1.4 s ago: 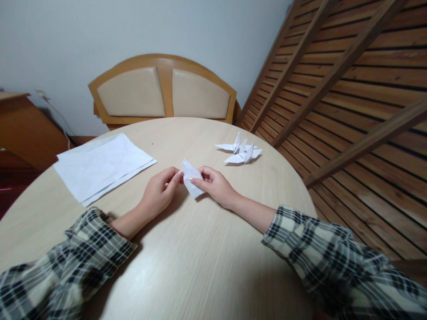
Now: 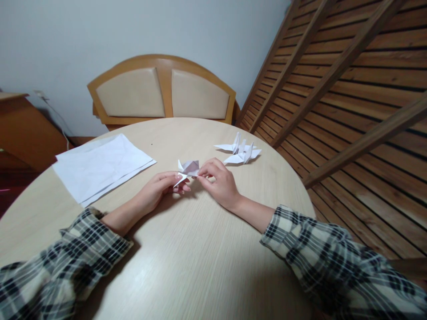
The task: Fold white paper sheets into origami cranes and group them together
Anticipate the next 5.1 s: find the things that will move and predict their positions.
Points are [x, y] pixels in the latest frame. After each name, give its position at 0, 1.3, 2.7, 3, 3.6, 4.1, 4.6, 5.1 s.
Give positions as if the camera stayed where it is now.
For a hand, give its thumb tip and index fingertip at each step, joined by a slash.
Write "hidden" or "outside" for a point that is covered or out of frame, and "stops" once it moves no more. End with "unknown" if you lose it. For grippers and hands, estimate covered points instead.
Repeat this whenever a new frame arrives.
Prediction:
left hand: [183, 177]/[188, 183] [171, 175]/[176, 179] [186, 179]/[188, 179] [186, 180]/[187, 178] [187, 184]/[188, 177] [191, 183]/[190, 180] [187, 178]/[185, 171] [183, 178]/[183, 170]
right hand: [197, 176]/[198, 177] [209, 158]/[209, 166] [190, 179]/[189, 172] [191, 179]/[193, 172] [192, 179]/[193, 177] [195, 175]/[196, 157] [191, 183]/[188, 174] [196, 179]/[187, 178]

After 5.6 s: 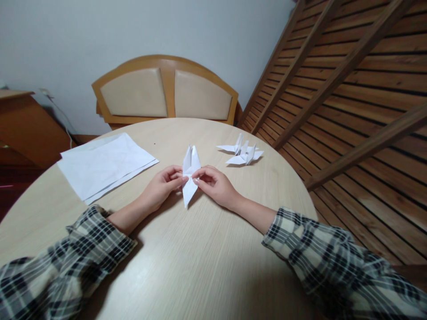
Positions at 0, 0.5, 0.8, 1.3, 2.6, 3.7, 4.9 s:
white origami crane: [191, 177] [192, 176] [192, 178] [191, 176] [193, 176] [201, 196] [205, 204]
left hand: [188, 179]/[187, 173] [189, 181]/[188, 175] [190, 182]/[192, 175] [188, 179]/[187, 169] [190, 178]/[185, 186] [192, 180]/[188, 193] [189, 182]/[187, 179]
right hand: [195, 180]/[193, 178] [195, 184]/[199, 153] [193, 187]/[200, 153] [192, 187]/[195, 163] [194, 177]/[200, 188] [193, 176]/[195, 184] [191, 187]/[192, 195]

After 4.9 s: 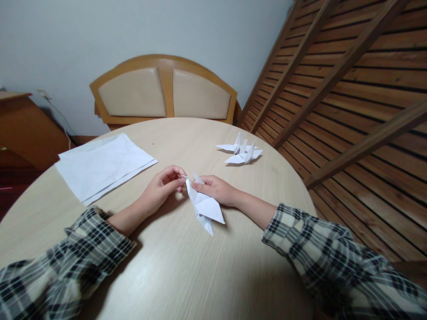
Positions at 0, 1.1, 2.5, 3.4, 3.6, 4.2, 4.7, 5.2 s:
white origami crane: [204, 204] [204, 206] [206, 205] [206, 203] [206, 205] [199, 181] [186, 170] [196, 176]
left hand: [187, 181]/[185, 179] [187, 181]/[189, 183] [188, 182]/[188, 183] [189, 177]/[190, 182] [191, 179]/[192, 186] [173, 165]/[175, 177] [181, 171]/[181, 182] [186, 174]/[184, 189]
right hand: [190, 186]/[191, 194] [189, 182]/[197, 193] [192, 177]/[195, 189] [194, 175]/[197, 182] [192, 176]/[196, 184] [198, 168]/[200, 174] [209, 160]/[202, 164] [209, 156]/[211, 169]

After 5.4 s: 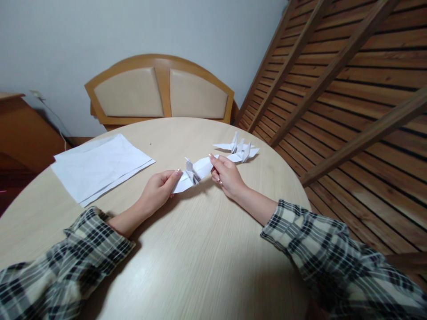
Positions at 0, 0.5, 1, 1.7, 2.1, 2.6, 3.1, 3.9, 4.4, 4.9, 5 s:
white origami crane: [193, 174] [194, 173] [194, 171] [192, 170] [217, 150] [228, 146] [228, 142] stops
creased white paper sheet: [103, 165] [103, 165] [103, 165] [103, 165] [103, 165] [103, 165] [98, 163] [105, 157] [188, 174] [189, 166] [188, 165]
left hand: [182, 172]/[180, 188] [182, 170]/[176, 188] [181, 170]/[176, 188] [176, 169]/[174, 175] [162, 162]/[165, 160] [169, 169]/[171, 166] [134, 165]/[133, 157] [132, 156]/[138, 156] [198, 203]/[207, 198] [165, 164]/[156, 152] [167, 165]/[165, 158]
right hand: [209, 154]/[213, 165] [213, 151]/[216, 163] [214, 150]/[217, 162] [211, 155]/[215, 162] [229, 150]/[230, 152] [231, 154]/[233, 151] [228, 147]/[231, 140] [209, 155]/[206, 156] [209, 157]/[199, 164] [209, 170]/[205, 161] [208, 170]/[205, 162]

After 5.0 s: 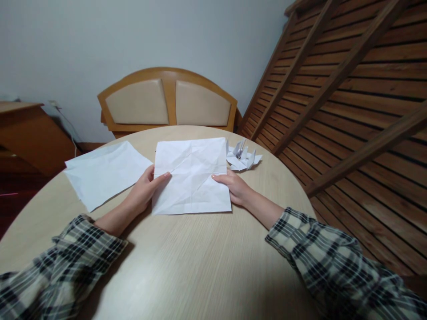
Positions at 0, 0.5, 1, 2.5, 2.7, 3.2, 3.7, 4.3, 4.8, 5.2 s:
creased white paper sheet: [191, 176] [189, 179] [183, 187] [174, 186] [176, 192] [198, 158] [184, 163] [180, 164] [171, 173] [171, 174]
left hand: [171, 174]/[169, 167] [174, 181]/[174, 181] [163, 180]/[167, 178] [175, 183]/[172, 172] [179, 189]/[178, 178] [167, 172]/[186, 173] [177, 180]/[172, 195] [155, 164]/[166, 172] [178, 185]/[181, 181] [178, 187]/[183, 183]
right hand: [211, 179]/[208, 171] [210, 179]/[208, 173] [213, 178]/[210, 176] [208, 176]/[194, 176] [197, 187]/[187, 186] [208, 173]/[207, 156] [210, 174]/[211, 154] [216, 173]/[210, 171] [203, 187]/[197, 186] [204, 189]/[196, 186]

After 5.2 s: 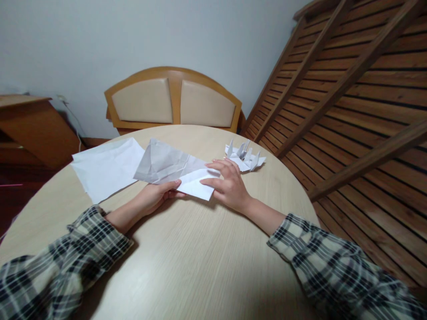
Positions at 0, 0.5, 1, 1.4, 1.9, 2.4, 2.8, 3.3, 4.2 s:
creased white paper sheet: [178, 170] [175, 162] [177, 163] [176, 163] [175, 163] [175, 162] [193, 153] [183, 161] [174, 156]
left hand: [182, 184]/[187, 180] [183, 180]/[187, 176] [183, 176]/[191, 181] [187, 180]/[189, 182] [187, 179]/[187, 185] [185, 178]/[179, 198] [176, 171]/[163, 148] [177, 179]/[191, 162] [166, 166]/[173, 165]
right hand: [208, 187]/[201, 183] [207, 180]/[205, 181] [206, 179]/[209, 185] [205, 180]/[208, 177] [202, 183]/[203, 178] [201, 183]/[202, 183] [210, 171]/[211, 175] [202, 179]/[202, 183] [208, 180]/[201, 175]

